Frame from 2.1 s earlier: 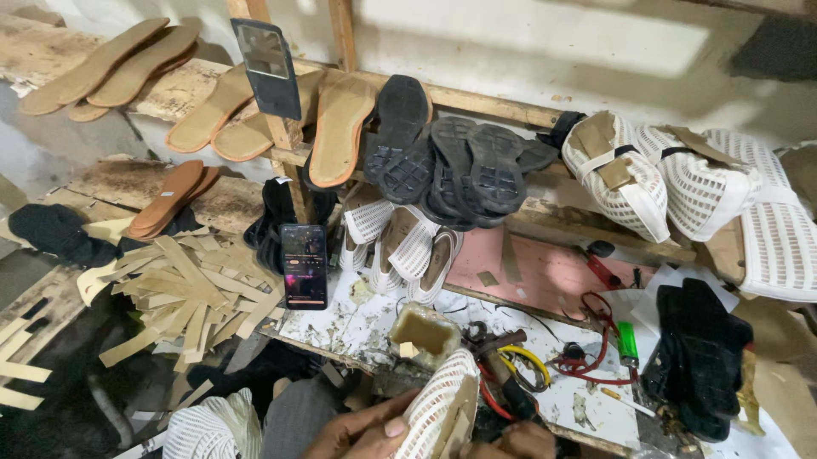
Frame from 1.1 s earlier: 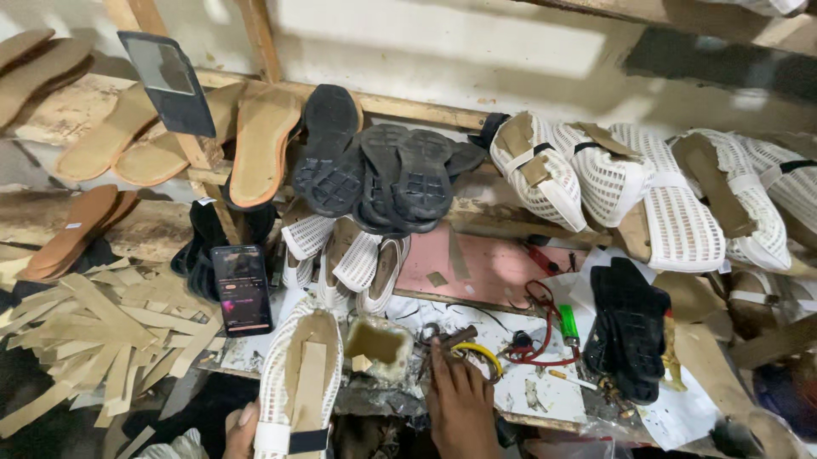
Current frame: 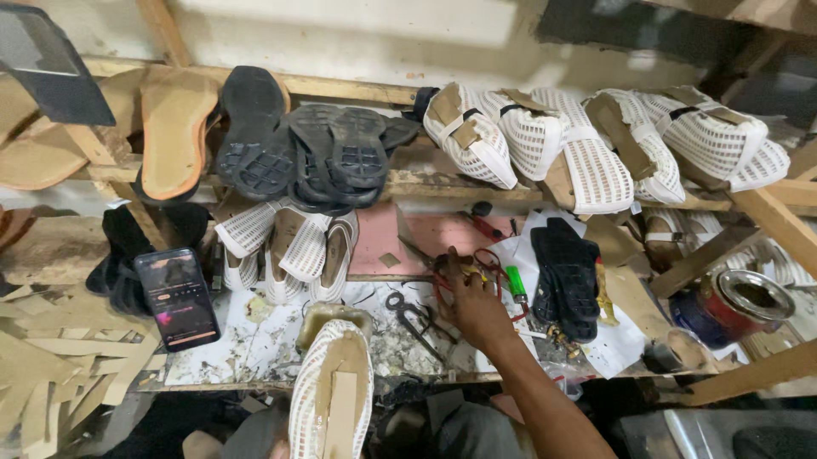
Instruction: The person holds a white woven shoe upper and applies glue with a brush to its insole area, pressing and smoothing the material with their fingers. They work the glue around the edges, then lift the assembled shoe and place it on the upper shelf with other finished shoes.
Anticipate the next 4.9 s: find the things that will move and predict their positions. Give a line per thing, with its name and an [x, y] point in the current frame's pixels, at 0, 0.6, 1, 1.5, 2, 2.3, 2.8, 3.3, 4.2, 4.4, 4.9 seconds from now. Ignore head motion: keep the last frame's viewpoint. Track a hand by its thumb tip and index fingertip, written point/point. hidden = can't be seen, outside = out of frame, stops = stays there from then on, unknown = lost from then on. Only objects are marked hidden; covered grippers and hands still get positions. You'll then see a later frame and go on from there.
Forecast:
white woven shoe with black strap: [332, 402] [325, 385] [305, 390] [313, 386] [342, 368] [393, 355] [409, 356] [402, 352] [401, 358] [407, 358] [410, 390]
small square glue container: [332, 319] [332, 319] [332, 319] [375, 324] [424, 330] [462, 325] [466, 321] [454, 309] [463, 322] stops
black metal pincers: [414, 323] [407, 313] [386, 267] stops
left hand: [315, 386]/[328, 384] [300, 375]/[313, 371] [287, 378]/[299, 373] [293, 378]/[304, 372] [310, 357]/[326, 338] [365, 337]/[377, 325] [380, 348]/[389, 329] [383, 337]/[385, 323] [394, 347]/[385, 329] [393, 344]/[390, 327] [388, 365]/[388, 353]
right hand: [440, 306]/[455, 251] [420, 339]/[420, 292] [391, 286]/[395, 251] [349, 363]/[374, 284] [423, 375]/[458, 305] [459, 371]/[495, 306] [469, 378]/[483, 323] [467, 365]/[466, 335] [461, 359]/[462, 347] [464, 363]/[462, 352] [468, 359]/[465, 343]

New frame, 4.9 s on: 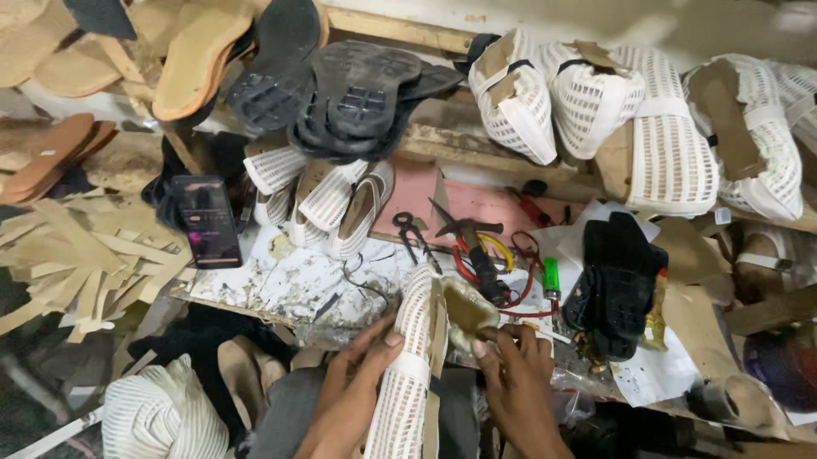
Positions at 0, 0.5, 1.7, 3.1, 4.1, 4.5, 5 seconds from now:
white woven shoe with black strap: [411, 367] [384, 361] [423, 355] [431, 367] [410, 357] [380, 340] [396, 327]
left hand: [392, 339]/[398, 325] [364, 339]/[375, 320] [409, 345]/[415, 312] [397, 362]/[418, 335] [390, 335]/[406, 325] [348, 324]/[369, 310] [384, 302]/[394, 286]
right hand: [480, 352]/[482, 334] [474, 349]/[481, 338] [437, 379]/[460, 394] [444, 406]/[438, 413] [403, 394]/[401, 392] [459, 340]/[475, 311] [468, 347]/[459, 338]

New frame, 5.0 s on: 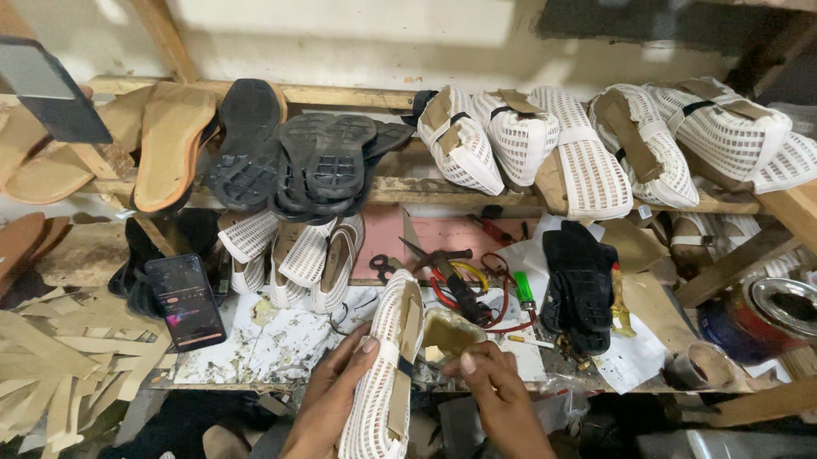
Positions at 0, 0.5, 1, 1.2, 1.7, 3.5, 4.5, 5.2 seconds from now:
white woven shoe with black strap: [387, 367] [397, 369] [395, 371] [397, 368] [401, 361] [436, 334] [390, 332] [398, 322]
left hand: [371, 345]/[378, 328] [388, 353]/[386, 329] [390, 351]/[387, 330] [391, 344]/[391, 327] [377, 341]/[380, 328] unknown
right hand: [458, 372]/[448, 365] [433, 422]/[412, 389] [424, 427]/[407, 404] [419, 423]/[407, 406] [429, 411]/[489, 348] [457, 384]/[519, 334] [460, 368]/[484, 315] [449, 357]/[455, 331]

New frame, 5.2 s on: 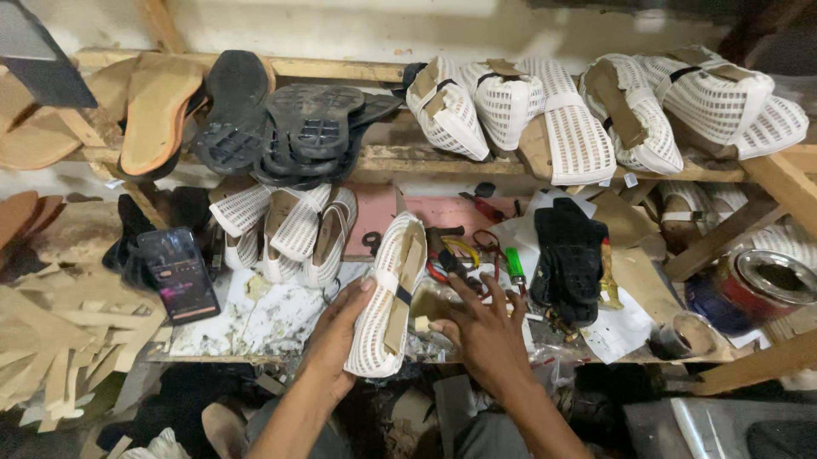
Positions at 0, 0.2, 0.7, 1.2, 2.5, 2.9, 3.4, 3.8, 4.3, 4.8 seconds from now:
white woven shoe with black strap: [388, 296] [391, 289] [388, 294] [399, 294] [393, 297] [393, 297] [390, 298] [387, 297] [370, 277] [329, 289]
left hand: [367, 287]/[382, 284] [374, 279]/[387, 272] [375, 284]/[374, 271] [384, 285]/[382, 269] [385, 283]/[385, 273] [383, 281]/[390, 273] [377, 282]/[391, 279] [369, 278]/[391, 281] [321, 296]/[345, 266] [328, 317]/[315, 296]
right hand: [438, 330]/[446, 305] [442, 332]/[448, 311] [454, 346]/[458, 328] [424, 376]/[406, 320] [426, 367]/[403, 339] [420, 369]/[407, 342] [428, 357]/[396, 341] [424, 362]/[400, 344] [369, 335]/[448, 264] [360, 318]/[411, 237]

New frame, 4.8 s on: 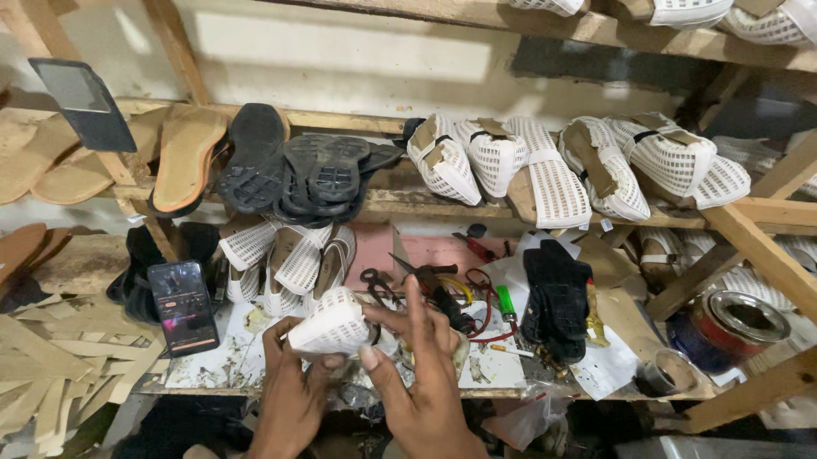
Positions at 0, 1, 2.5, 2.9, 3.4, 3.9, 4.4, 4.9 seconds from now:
white woven shoe with black strap: [332, 325] [369, 389] [390, 393] [389, 392] [377, 397] [377, 395] [382, 398] [371, 395]
left hand: [327, 354]/[315, 333] [350, 349]/[385, 351] [375, 352]/[386, 338] [375, 350]/[386, 338] [363, 354]/[387, 356] [361, 353]/[386, 346] [369, 352]/[392, 360] [359, 352]/[384, 359]
right hand: [364, 353]/[414, 277] [452, 367]/[452, 360] [438, 385]/[426, 330] [447, 380]/[428, 337] [456, 379]/[417, 338] [458, 371]/[433, 335] [453, 363]/[417, 343] [446, 371]/[416, 341]

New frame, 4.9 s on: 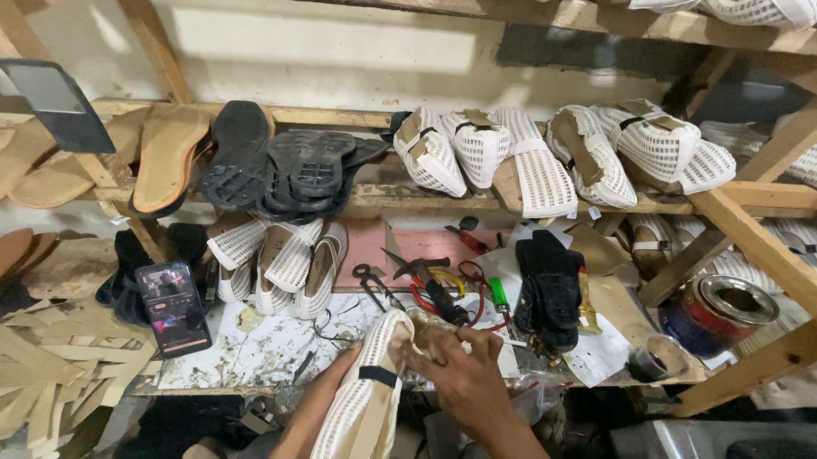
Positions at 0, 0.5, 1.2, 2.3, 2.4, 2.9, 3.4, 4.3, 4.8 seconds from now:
white woven shoe with black strap: [365, 390] [357, 385] [374, 391] [374, 385] [374, 384] [361, 389] [350, 391] [373, 376] [370, 365]
left hand: [352, 348]/[378, 354] [338, 355]/[368, 352] [363, 355]/[375, 330] [369, 352]/[365, 324] [366, 348]/[366, 326] [350, 354]/[372, 358] [338, 351]/[359, 353] [362, 351]/[357, 321] [367, 333]/[348, 311]
right hand: [439, 364]/[407, 336] [442, 349]/[444, 346] [444, 366]/[423, 320] [436, 391]/[405, 368] [436, 388]/[403, 367] [443, 378]/[404, 349] [423, 390]/[383, 359] [414, 387]/[401, 347] [412, 393]/[399, 339]

